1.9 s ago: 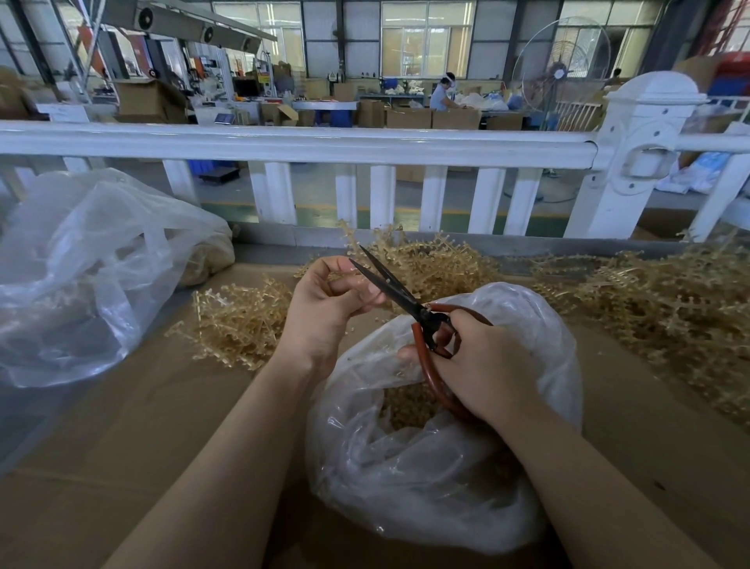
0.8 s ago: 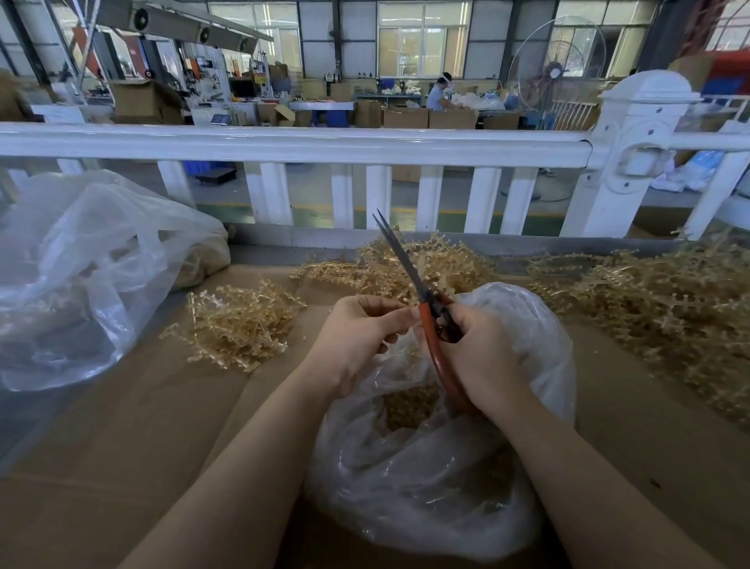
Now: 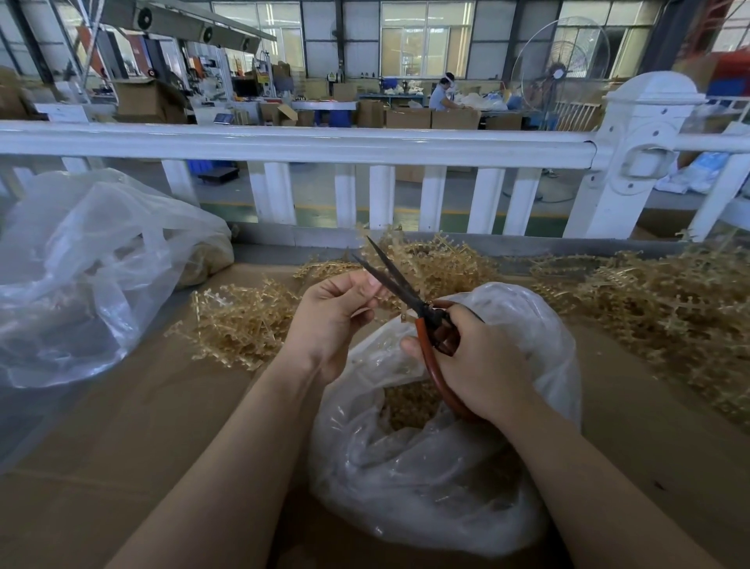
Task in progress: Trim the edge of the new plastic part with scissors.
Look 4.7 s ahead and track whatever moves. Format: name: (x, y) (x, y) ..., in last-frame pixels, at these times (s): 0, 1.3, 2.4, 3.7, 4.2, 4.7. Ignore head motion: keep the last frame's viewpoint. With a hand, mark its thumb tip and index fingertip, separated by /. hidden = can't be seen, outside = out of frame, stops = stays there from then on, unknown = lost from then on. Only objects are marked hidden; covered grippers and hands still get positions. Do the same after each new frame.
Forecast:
red-handled scissors: (424, 312) (426, 312) (426, 312) (428, 312) (445, 294) (442, 293)
golden plastic sprig: (388, 279) (388, 276) (382, 279) (377, 280) (417, 318) (413, 316)
left hand: (384, 282)/(388, 288) (378, 286)/(380, 287) (376, 286)/(376, 288) (380, 289)/(383, 292) (412, 323)/(415, 317) (406, 302)/(403, 310)
right hand: (403, 336)/(427, 318) (403, 335)/(433, 321) (403, 337)/(444, 343) (405, 336)/(452, 349) (426, 311)/(434, 330) (431, 313)/(437, 327)

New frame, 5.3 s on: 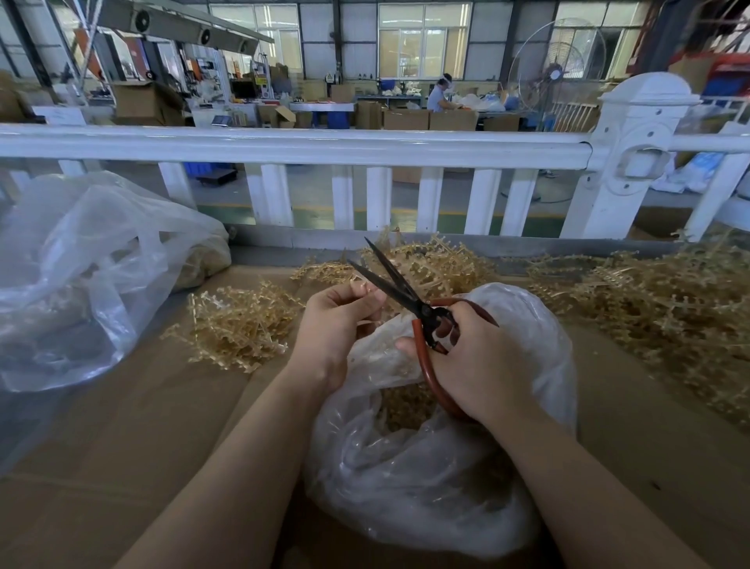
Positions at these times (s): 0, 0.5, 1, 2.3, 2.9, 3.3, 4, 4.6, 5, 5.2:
red-handled scissors: (424, 312) (422, 314) (423, 315) (422, 317) (423, 315) (423, 316) (420, 317) (421, 313) (430, 299) (437, 292)
golden plastic sprig: (382, 305) (385, 308) (388, 307) (392, 301) (393, 311) (396, 311) (395, 316) (398, 309) (399, 322) (405, 331)
left hand: (383, 297)/(379, 301) (382, 304)/(386, 302) (387, 302)/(386, 300) (376, 295)/(383, 297) (379, 303)/(387, 292) (369, 295)/(387, 294) (371, 303)/(394, 297) (371, 293)/(390, 295) (370, 295)/(386, 293) (376, 306)/(387, 306)

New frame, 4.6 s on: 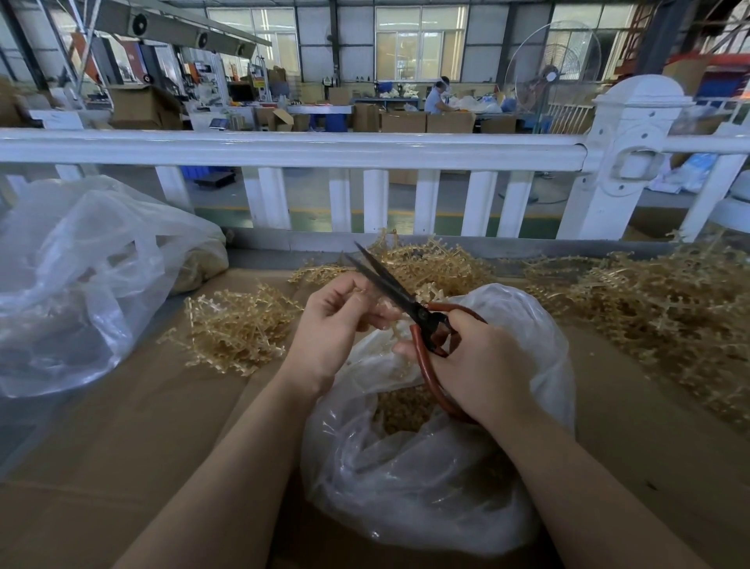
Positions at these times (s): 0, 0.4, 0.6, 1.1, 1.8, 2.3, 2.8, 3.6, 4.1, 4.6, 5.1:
red-handled scissors: (421, 314) (429, 300) (436, 293) (438, 296) (464, 283) (447, 291) (425, 312) stops
golden plastic sprig: (397, 311) (399, 324) (405, 332) (404, 328) (391, 286) (384, 276) (372, 278) (372, 277) (368, 274) (375, 278) (376, 277)
left hand: (370, 295)/(389, 296) (369, 297)/(386, 294) (375, 308)/(386, 308) (392, 326)/(397, 348) (388, 286)/(416, 284) (386, 285)/(400, 280) (387, 297)/(392, 288) (384, 300)/(387, 286) (382, 293)/(384, 282) (389, 303)/(395, 292) (388, 301)/(392, 292)
right hand: (399, 339)/(422, 331) (402, 330)/(416, 329) (410, 332)/(422, 325) (413, 329)/(423, 320) (436, 305)/(442, 307) (422, 314)/(433, 319) (400, 337)/(433, 320) (401, 335)/(433, 322) (400, 336)/(432, 327) (405, 332)/(450, 337) (403, 335)/(446, 333)

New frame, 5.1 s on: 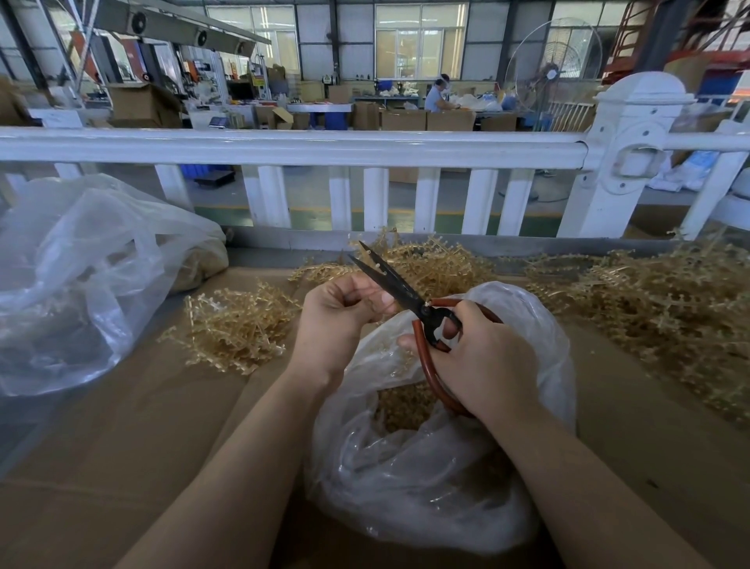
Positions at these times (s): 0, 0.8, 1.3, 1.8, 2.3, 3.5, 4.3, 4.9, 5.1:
red-handled scissors: (424, 311) (425, 311) (424, 310) (425, 311) (426, 310) (459, 285) (447, 291) (429, 310) (428, 312)
golden plastic sprig: (375, 276) (386, 285) (386, 285) (390, 285) (392, 285) (409, 300) (411, 333) (381, 316) (377, 317)
left hand: (388, 300)/(392, 290) (394, 307)/(399, 301) (394, 305)/(398, 301) (394, 305)/(392, 302) (398, 305)/(401, 297) (397, 298)/(371, 297) (421, 326)/(422, 318) (385, 291)/(391, 302) (380, 296)/(392, 299)
right hand: (402, 334)/(446, 332) (405, 333)/(437, 323) (402, 336)/(439, 330) (408, 335)/(444, 335) (403, 332)/(433, 324) (423, 315)/(437, 311) (415, 324)/(428, 319) (404, 330)/(440, 321) (404, 334)/(437, 317)

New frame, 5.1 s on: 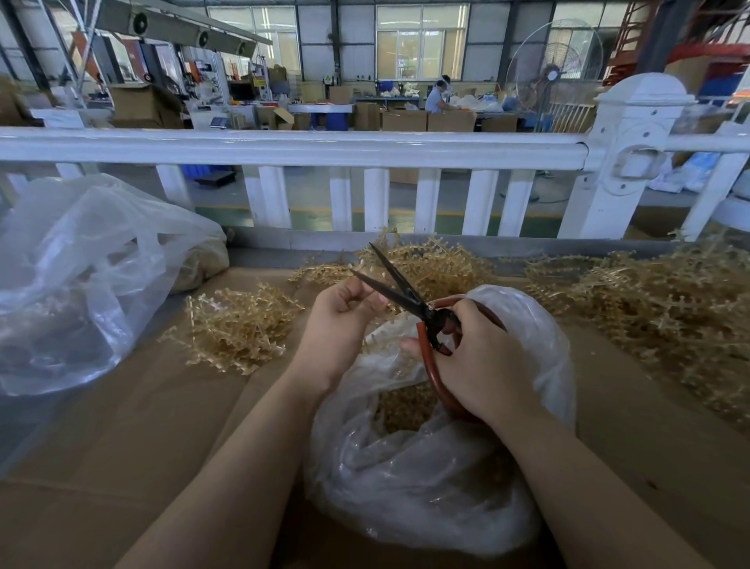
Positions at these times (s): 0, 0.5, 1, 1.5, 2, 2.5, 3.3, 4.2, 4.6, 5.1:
golden plastic sprig: (377, 318) (375, 320) (372, 321) (380, 326) (373, 329) (372, 329) (370, 331) (369, 329) (367, 331) (372, 335)
right hand: (404, 335)/(437, 318) (405, 336)/(438, 328) (403, 339)/(433, 327) (404, 337)/(441, 331) (405, 338)/(440, 330) (404, 336)/(451, 342) (400, 339)/(439, 327) (405, 339)/(441, 335) stops

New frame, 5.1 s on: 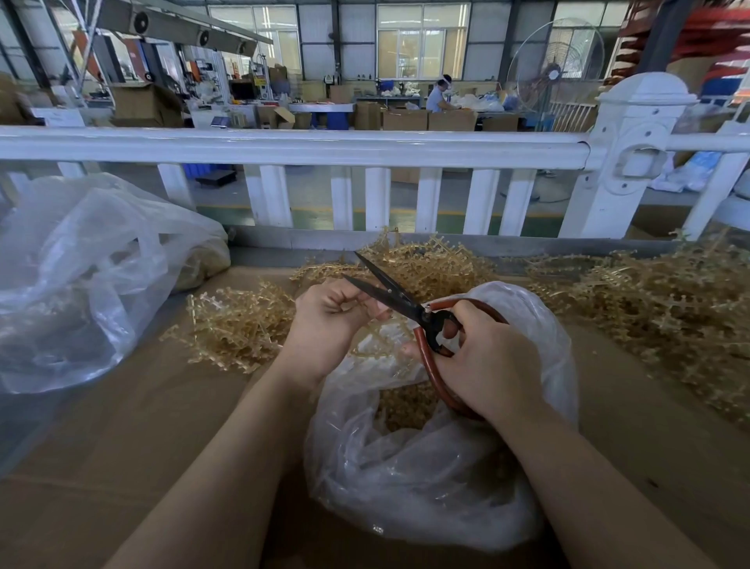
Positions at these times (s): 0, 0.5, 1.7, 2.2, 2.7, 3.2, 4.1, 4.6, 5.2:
red-handled scissors: (424, 316) (424, 317) (422, 318) (424, 308) (474, 282) (475, 282) (472, 284) (463, 283) (425, 312)
golden plastic sprig: (374, 334) (371, 335) (374, 340) (400, 345) (412, 296) (408, 297) (407, 291) (391, 275) (354, 255)
left hand: (381, 304)/(387, 311) (375, 301)/(382, 311) (383, 309)/(390, 310) (417, 313)/(425, 309) (405, 295)/(375, 283) (431, 333)/(430, 324) (419, 328)/(428, 326) (406, 312)/(406, 300) (384, 288)/(374, 276)
right hand: (406, 339)/(442, 335) (406, 337)/(443, 338) (406, 341)/(431, 331) (402, 334)/(412, 334) (436, 307)/(445, 318) (438, 303)/(441, 317) (435, 305)/(446, 323) (431, 299)/(436, 316) (407, 339)/(425, 315)

